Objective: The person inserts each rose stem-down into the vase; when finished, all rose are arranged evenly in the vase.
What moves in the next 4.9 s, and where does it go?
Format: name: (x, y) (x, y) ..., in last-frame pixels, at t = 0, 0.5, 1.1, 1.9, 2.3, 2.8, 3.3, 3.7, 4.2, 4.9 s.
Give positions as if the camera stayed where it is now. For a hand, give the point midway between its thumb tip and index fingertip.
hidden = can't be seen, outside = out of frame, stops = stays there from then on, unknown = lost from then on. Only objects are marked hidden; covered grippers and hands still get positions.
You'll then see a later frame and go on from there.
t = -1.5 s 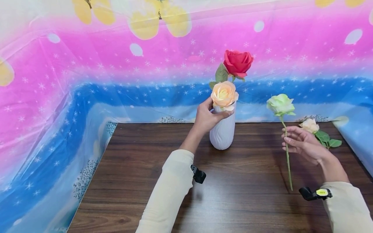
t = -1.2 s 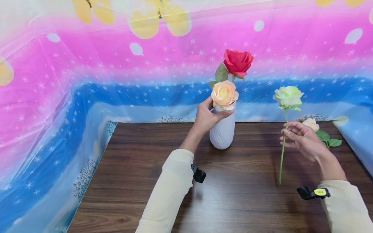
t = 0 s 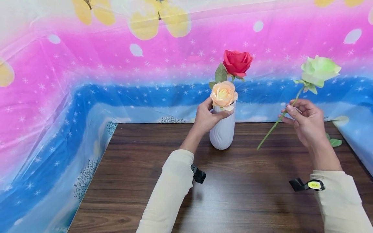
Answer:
pale green rose: (319, 72) (330, 60) (347, 45) (358, 31) (362, 27) (360, 22) (339, 23) (310, 32) (276, 50) (255, 67)
right hand: (280, 106) (282, 97) (287, 85) (299, 64) (302, 57) (297, 52) (277, 60) (260, 66) (240, 80) (229, 91)

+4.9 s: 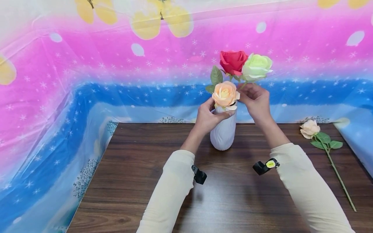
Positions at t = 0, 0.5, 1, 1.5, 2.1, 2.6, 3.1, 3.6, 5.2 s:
pale green rose: (256, 67) (250, 78) (250, 83) stops
right hand: (230, 92) (233, 88) (231, 92) (236, 99) (260, 116) (306, 134) (332, 143) (321, 146) unknown

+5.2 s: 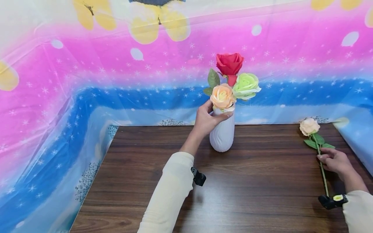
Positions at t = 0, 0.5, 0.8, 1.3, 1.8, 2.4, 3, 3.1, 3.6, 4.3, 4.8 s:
pale peach rose with leaves: hidden (317, 121) (316, 116) (331, 112) (326, 100) (329, 93) (340, 87) (343, 87) (352, 81) (362, 67) (365, 56)

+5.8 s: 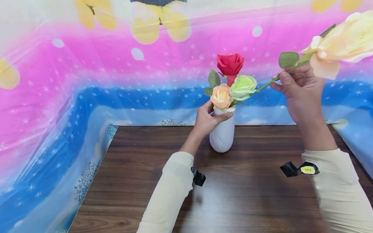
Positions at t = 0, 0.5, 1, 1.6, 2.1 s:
pale peach rose with leaves: (347, 41) (312, 59) (292, 62) (256, 76) (245, 80)
right hand: (275, 74) (255, 80) (247, 79) (235, 89) (228, 98)

